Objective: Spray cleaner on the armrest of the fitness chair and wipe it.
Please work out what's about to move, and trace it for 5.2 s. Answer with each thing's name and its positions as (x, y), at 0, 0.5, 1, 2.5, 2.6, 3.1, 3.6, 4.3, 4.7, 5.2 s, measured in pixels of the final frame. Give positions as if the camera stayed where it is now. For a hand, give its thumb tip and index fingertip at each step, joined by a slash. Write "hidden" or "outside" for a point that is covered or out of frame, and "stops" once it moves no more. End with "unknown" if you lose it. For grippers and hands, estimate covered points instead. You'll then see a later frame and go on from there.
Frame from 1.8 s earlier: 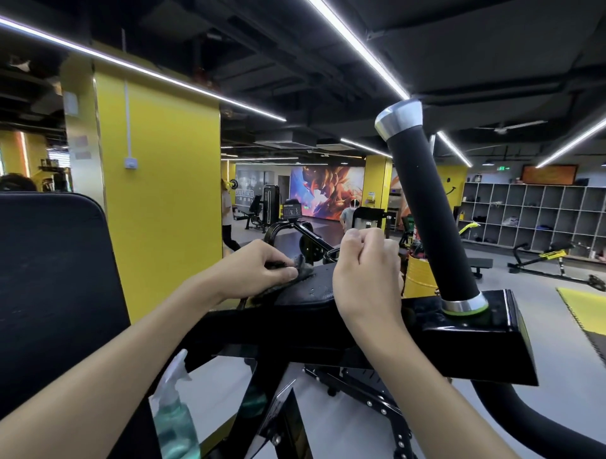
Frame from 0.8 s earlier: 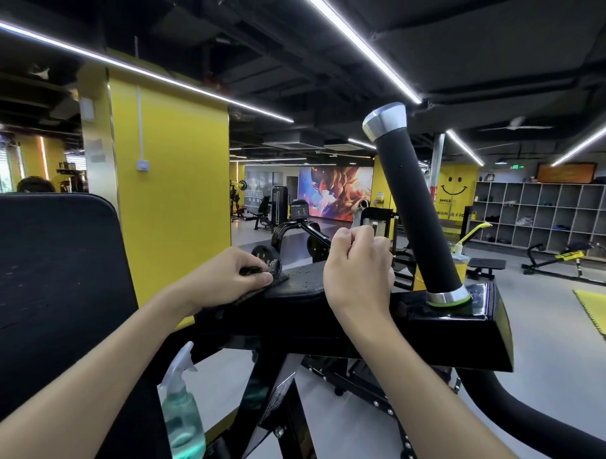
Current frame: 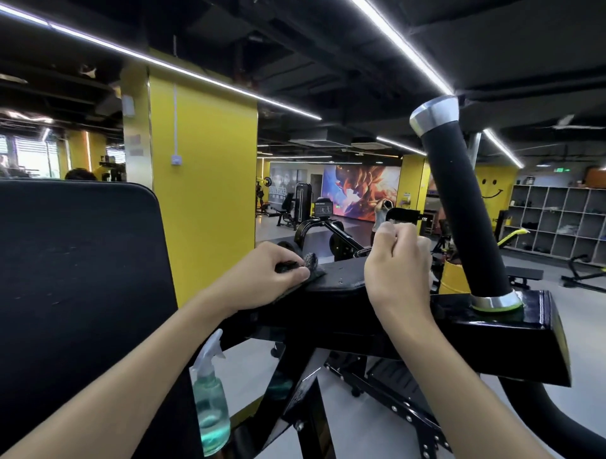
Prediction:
dark gray cloth: (305, 269) (301, 267) (330, 262) (329, 255) (331, 256) (353, 251) (350, 252) (338, 256) (333, 258) (330, 261)
left hand: (306, 268)/(306, 280) (303, 270)/(298, 281) (328, 267)/(329, 275) (334, 260)/(321, 266) (336, 259)/(326, 264) (355, 253)/(347, 260) (352, 254)/(348, 260) (338, 258)/(334, 262) (335, 260)/(331, 270) (333, 264)/(329, 277)
right hand: (389, 220)/(379, 235) (390, 222)/(378, 237) (403, 219)/(384, 230) stops

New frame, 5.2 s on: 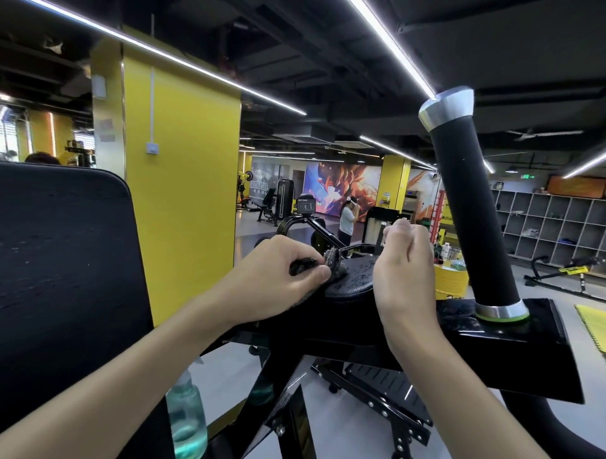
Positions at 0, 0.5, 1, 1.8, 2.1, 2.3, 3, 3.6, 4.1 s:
dark gray cloth: (324, 263) (322, 260) (342, 257) (365, 248) (381, 248) (383, 250) (375, 262) hidden hidden
left hand: (328, 266)/(323, 280) (328, 260)/(317, 276) (349, 259)/(341, 272) (372, 251)/(365, 260) (389, 248)/(384, 261) (386, 254)/(380, 268) (383, 270)/(379, 279) (435, 280)/(425, 285) (409, 288)/(396, 297)
right hand: (404, 218)/(381, 235) (403, 218)/(382, 236) (408, 219)/(385, 235) (434, 223)/(421, 224) (436, 222)/(422, 224) (435, 224)/(423, 225) (425, 220)/(408, 232) (472, 222)/(474, 184) (470, 234)/(475, 193)

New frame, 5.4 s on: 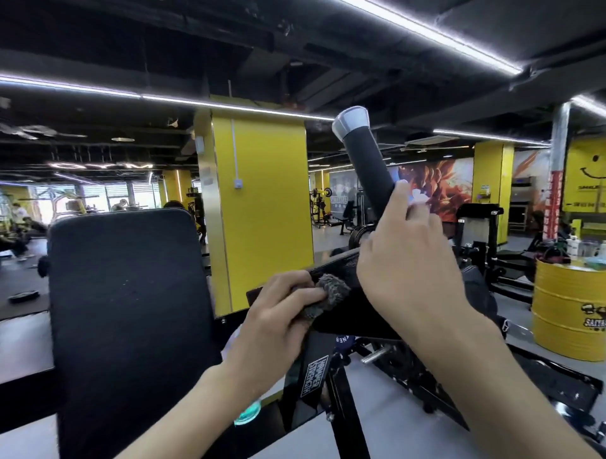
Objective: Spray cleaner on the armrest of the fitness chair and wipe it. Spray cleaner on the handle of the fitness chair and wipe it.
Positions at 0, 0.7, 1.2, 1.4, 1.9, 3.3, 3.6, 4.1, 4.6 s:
dark gray cloth: (325, 294) (284, 289) (266, 290) (276, 281) (246, 285) (221, 320) (220, 323) (131, 308) outside
green translucent spray bottle: (247, 410) (247, 410) (247, 410) (247, 410) (247, 410) (237, 376) (241, 381) (218, 375) outside
left hand: (307, 305)/(320, 288) (294, 298)/(295, 289) (268, 298)/(271, 293) (282, 293)/(282, 288) (250, 289)/(254, 291) (216, 327)/(218, 319) (214, 328)/(215, 324) (148, 310)/(133, 320) outside
right hand: (379, 233)/(406, 182) (299, 254)/(284, 267) (299, 255)/(288, 270) (300, 256)/(291, 272) (297, 257)/(288, 275) (228, 340)/(239, 348) (230, 358)/(236, 356) (196, 345)/(205, 349) outside

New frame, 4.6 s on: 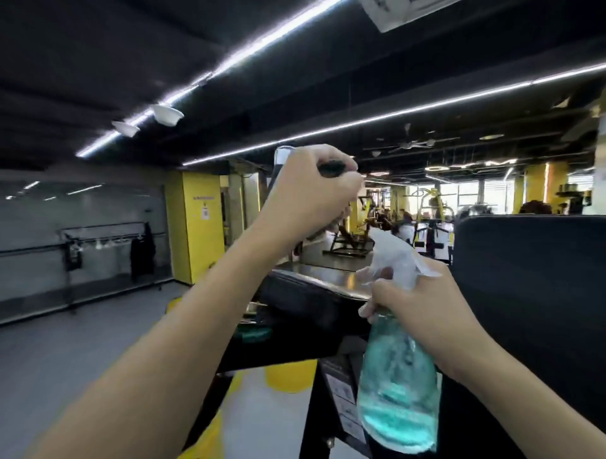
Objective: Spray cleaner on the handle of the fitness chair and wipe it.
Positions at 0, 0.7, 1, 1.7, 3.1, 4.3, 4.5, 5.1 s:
dark gray cloth: (330, 170) (236, 217) (278, 173) (417, 342) (399, 411) (416, 301) (403, 263) (306, 172)
green translucent spray bottle: (399, 360) (347, 410) (370, 415) (488, 356) (419, 388) (449, 328) stops
left hand: (352, 179)/(359, 168) (252, 203)/(264, 202) (289, 176)/(293, 180) (456, 342)/(449, 331) (419, 386)/(405, 375) (410, 259)/(428, 292) (401, 235)/(395, 246) (269, 112)/(308, 152)
right hand: (376, 290)/(359, 276) (291, 303)/(282, 310) (310, 312)/(317, 313) (445, 273)/(441, 285) (459, 393)/(455, 336) (403, 299)/(399, 269) (390, 263)/(386, 235) (303, 164)/(296, 142)

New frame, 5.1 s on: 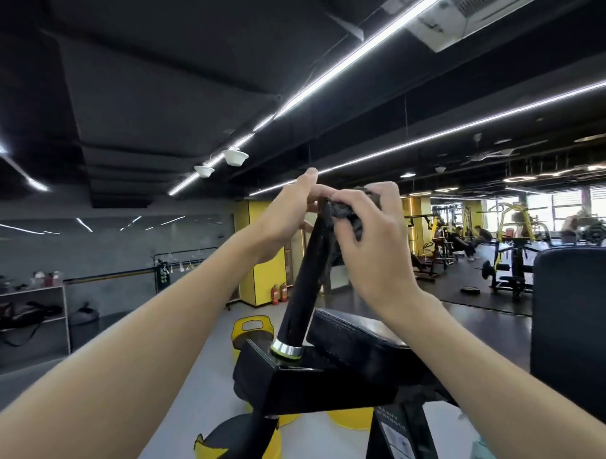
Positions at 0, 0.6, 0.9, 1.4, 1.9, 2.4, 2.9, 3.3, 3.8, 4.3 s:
dark gray cloth: (345, 222) (317, 226) (319, 224) (312, 236) (308, 243) (296, 272) (294, 290) (297, 274) (290, 293) (341, 232)
left hand: (310, 169)/(348, 200) (297, 167)/(346, 201) (297, 169)/(345, 201) (298, 170)/(344, 202) (298, 170)/(345, 201) (296, 169)/(345, 201) (298, 170)/(346, 202) (297, 172)/(347, 202) stops
right hand: (341, 215)/(334, 196) (313, 247)/(311, 236) (318, 241)/(315, 231) (307, 269)/(306, 248) (309, 279)/(303, 252) (300, 297)/(292, 275) (294, 323)/(287, 307) (296, 305)/(290, 286) (297, 323)/(286, 314) (342, 220)/(333, 229)

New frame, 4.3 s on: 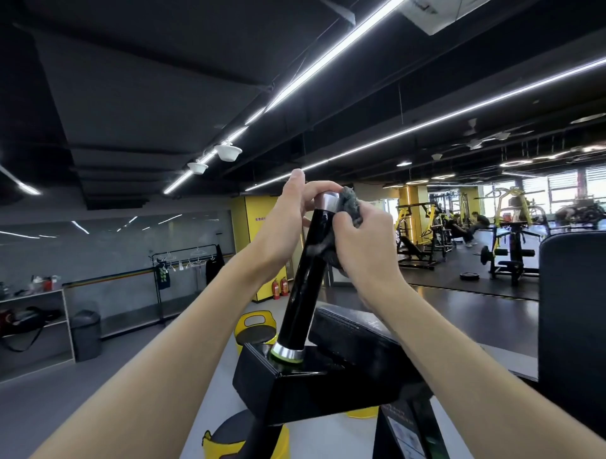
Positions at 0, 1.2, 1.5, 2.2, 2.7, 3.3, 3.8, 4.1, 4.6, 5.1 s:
dark gray cloth: (340, 227) (336, 312) (322, 318) (338, 279) (333, 299) (344, 291) (307, 266) (313, 235) (337, 271) (337, 320)
left hand: (292, 168)/(342, 191) (310, 183)/(342, 197) (317, 182)/(344, 200) (311, 181)/(344, 199) (316, 183)/(344, 201) (308, 182)/(342, 198) (296, 171)/(342, 195) (296, 171)/(341, 196) (306, 171)/(344, 200) (309, 176)/(344, 194)
right hand: (340, 214)/(331, 224) (329, 280)/(317, 284) (319, 293)/(310, 308) (323, 266)/(313, 261) (310, 277)/(297, 271) (345, 258)/(325, 246) (314, 267)/(299, 247) (318, 257)/(302, 229) (341, 259)/(322, 230) (346, 284)/(327, 290)

